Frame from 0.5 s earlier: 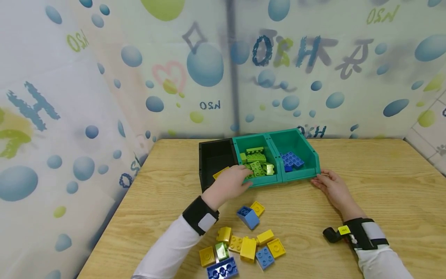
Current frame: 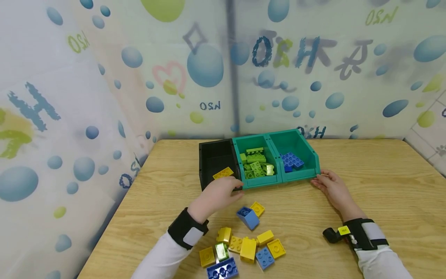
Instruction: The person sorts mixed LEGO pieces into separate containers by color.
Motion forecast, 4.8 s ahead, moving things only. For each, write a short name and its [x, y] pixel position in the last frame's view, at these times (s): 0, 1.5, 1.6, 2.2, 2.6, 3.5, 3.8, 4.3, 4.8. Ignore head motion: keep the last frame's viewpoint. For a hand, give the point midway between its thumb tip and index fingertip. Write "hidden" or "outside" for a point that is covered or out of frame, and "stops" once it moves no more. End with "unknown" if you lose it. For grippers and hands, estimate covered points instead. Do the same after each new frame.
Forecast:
small yellow brick: [224, 235] [224, 235] [224, 235] [224, 234] [225, 234] [227, 219] [228, 212] [225, 205] [217, 184]
left hand: [240, 191] [235, 233] [233, 236] [225, 242] [225, 238] [226, 220] [224, 214] [222, 206] [214, 185]

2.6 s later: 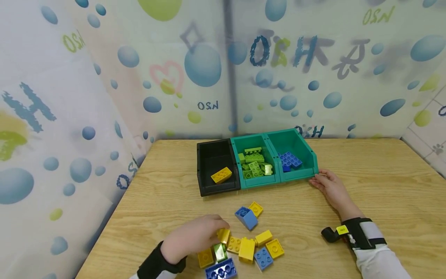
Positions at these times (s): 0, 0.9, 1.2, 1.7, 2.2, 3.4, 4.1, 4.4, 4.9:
small yellow brick: [224, 235] [225, 219] [226, 212] [223, 205] [215, 184] [218, 168] hidden hidden hidden
left hand: [223, 238] [225, 221] [223, 215] [220, 207] [212, 186] [212, 169] [213, 171] [217, 168] [230, 162]

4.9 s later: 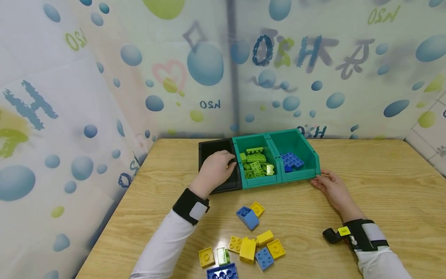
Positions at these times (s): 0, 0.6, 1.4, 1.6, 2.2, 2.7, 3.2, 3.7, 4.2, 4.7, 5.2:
small green brick: [223, 257] [223, 257] [223, 257] [223, 257] [223, 257] [223, 257] [223, 254] [225, 250] [227, 246] [230, 237] [230, 226]
left hand: [232, 162] [238, 176] [236, 211] [235, 216] [230, 233] [229, 254] [225, 258] [224, 255] [226, 250] [229, 239] [230, 229]

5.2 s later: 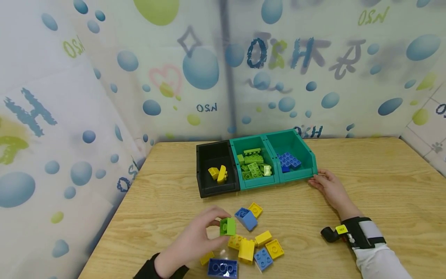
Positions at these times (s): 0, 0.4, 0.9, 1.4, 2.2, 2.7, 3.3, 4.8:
small green brick: [228, 226] [225, 213] [224, 201] [235, 176] [245, 165] [248, 164] stops
left hand: [228, 229] [223, 216] [221, 202] [233, 177] [245, 165] [246, 166] [248, 166] [252, 185]

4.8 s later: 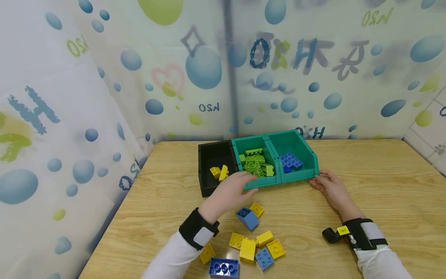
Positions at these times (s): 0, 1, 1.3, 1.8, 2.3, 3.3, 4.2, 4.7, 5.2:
long blue brick: [224, 267] [224, 267] [224, 267] [224, 267] [224, 267] [226, 268] [231, 262] [230, 251] [231, 235]
left hand: [254, 185] [248, 203] [245, 207] [237, 216] [238, 255] [233, 273] [223, 259] [230, 252] [227, 229]

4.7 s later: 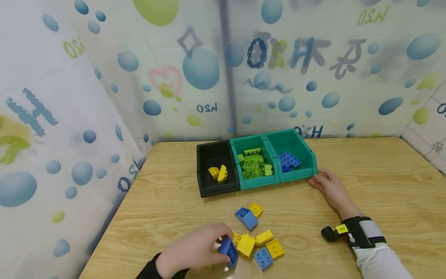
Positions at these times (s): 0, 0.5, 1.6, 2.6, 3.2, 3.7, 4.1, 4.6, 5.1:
long blue brick: [229, 251] [230, 235] [245, 187] [268, 159] [275, 156] [285, 163] [291, 162] [293, 161] [294, 160]
left hand: [229, 252] [226, 229] [239, 184] [266, 156] [273, 154] [283, 161] [287, 162] [290, 169] [288, 164]

